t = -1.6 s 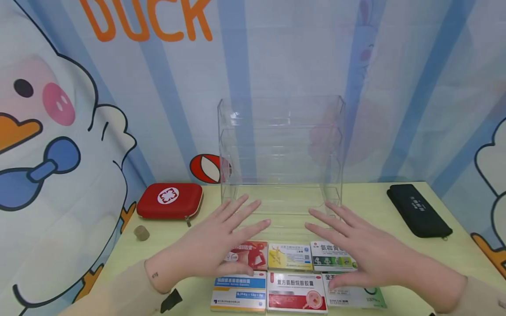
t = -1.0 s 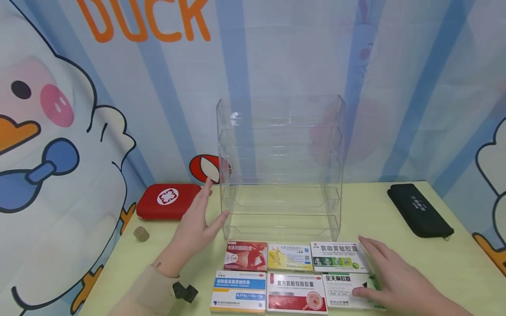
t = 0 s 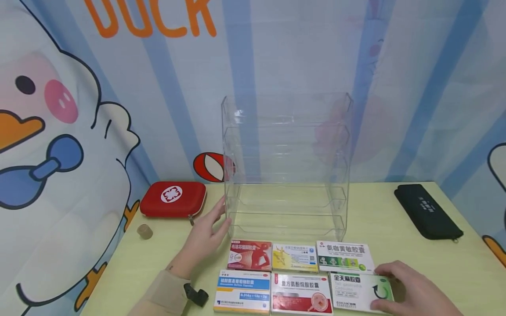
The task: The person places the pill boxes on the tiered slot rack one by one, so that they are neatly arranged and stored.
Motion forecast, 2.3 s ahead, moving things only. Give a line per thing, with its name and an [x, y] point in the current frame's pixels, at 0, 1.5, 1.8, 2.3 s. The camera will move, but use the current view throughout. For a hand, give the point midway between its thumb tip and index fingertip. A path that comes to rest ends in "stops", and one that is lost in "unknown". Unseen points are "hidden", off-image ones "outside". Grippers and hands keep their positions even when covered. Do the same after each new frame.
white and green pill box with circular arrow: [362, 292] [292, 164] [280, 135] [276, 103]
right hand: [360, 276] [305, 160] [294, 135] [291, 106]

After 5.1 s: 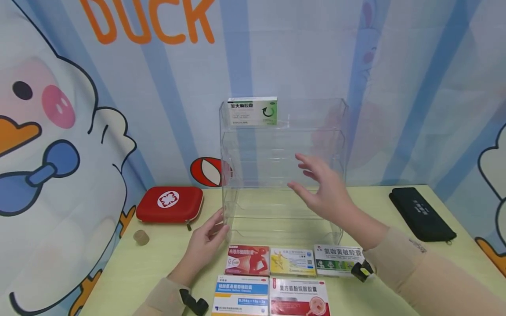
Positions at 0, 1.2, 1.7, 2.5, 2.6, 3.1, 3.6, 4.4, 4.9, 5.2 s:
white and red pill box: [299, 297] [299, 297] [300, 297] [301, 298] [301, 298] [301, 292] [306, 226] [317, 141] [321, 90] [320, 82]
right hand: [288, 169] [301, 264] [305, 279] [306, 282] [306, 282] [308, 273] [318, 217] [332, 139] [336, 94] [335, 86]

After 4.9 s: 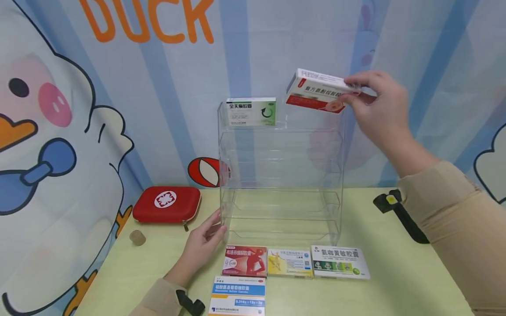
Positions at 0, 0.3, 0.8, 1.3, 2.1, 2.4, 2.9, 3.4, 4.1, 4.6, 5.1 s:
white and red pill box: [319, 91] [319, 83] [316, 87] [314, 98] [312, 111] stops
right hand: [335, 95] [334, 88] [329, 91] [324, 98] [320, 108] [320, 108] [320, 106] [304, 113] [281, 161] [276, 196] [263, 225]

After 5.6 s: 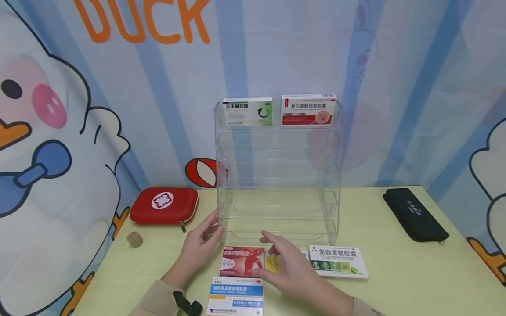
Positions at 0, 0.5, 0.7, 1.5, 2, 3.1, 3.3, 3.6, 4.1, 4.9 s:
white and blue pill box: [236, 298] [236, 298] [236, 298] [236, 297] [236, 298] [237, 302] [237, 300] [240, 297] [256, 237] [265, 149]
right hand: [255, 244] [251, 260] [250, 264] [247, 282] [247, 284] [245, 287] [245, 283] [248, 275] [268, 225] [279, 148]

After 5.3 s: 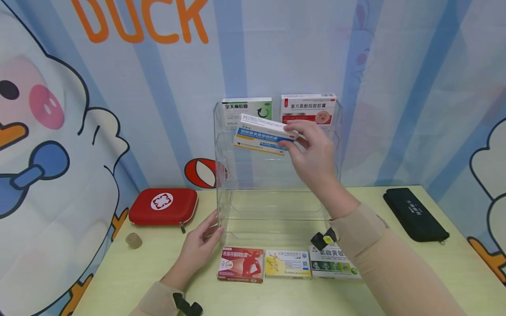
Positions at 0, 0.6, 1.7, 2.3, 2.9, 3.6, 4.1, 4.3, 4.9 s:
white and blue pill box: [265, 135] [258, 139] [252, 142] [244, 144] stops
right hand: [278, 137] [269, 138] [263, 138] [258, 138] [264, 139] [273, 177] [293, 206] [299, 225] [329, 249]

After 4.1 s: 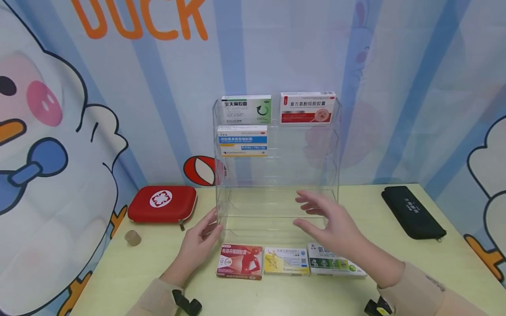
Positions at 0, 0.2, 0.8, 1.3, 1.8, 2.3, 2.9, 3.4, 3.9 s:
white pill box with green picture strip: [335, 262] [335, 262] [335, 262] [336, 259] [337, 260] [340, 260] [335, 240] [326, 192] [312, 146]
right hand: [292, 204] [297, 222] [327, 246] [336, 246] [336, 249] [342, 244] [344, 227] [338, 189] [327, 147]

